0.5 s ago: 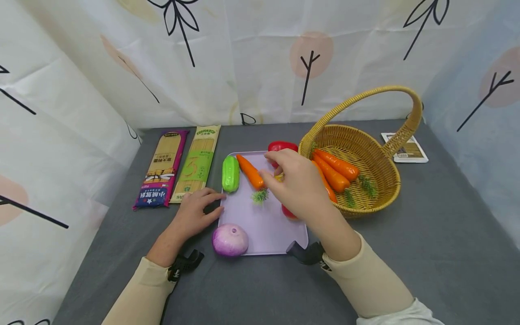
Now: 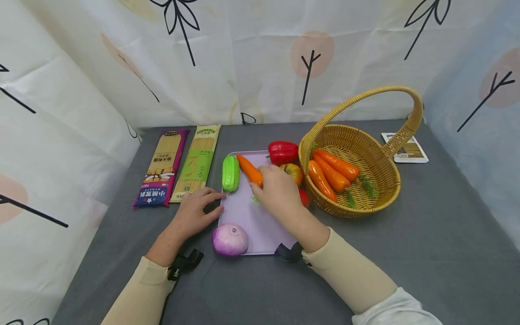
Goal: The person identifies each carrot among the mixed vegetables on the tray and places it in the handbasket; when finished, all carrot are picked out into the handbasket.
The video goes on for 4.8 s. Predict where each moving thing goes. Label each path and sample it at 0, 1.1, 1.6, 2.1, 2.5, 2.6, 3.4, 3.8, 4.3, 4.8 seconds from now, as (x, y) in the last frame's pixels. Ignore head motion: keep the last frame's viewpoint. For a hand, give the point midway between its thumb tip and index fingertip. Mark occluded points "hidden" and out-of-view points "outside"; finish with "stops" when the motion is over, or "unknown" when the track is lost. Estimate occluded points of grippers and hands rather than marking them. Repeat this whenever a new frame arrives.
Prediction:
orange carrot with green leaves: (251, 172) (251, 171) (253, 172) (255, 150) (274, 133) (279, 132) (380, 109) (422, 114) (433, 135) (384, 136)
right hand: (254, 180) (258, 188) (258, 185) (265, 163) (292, 148) (298, 146) (405, 131) (453, 133) (461, 147) (410, 141)

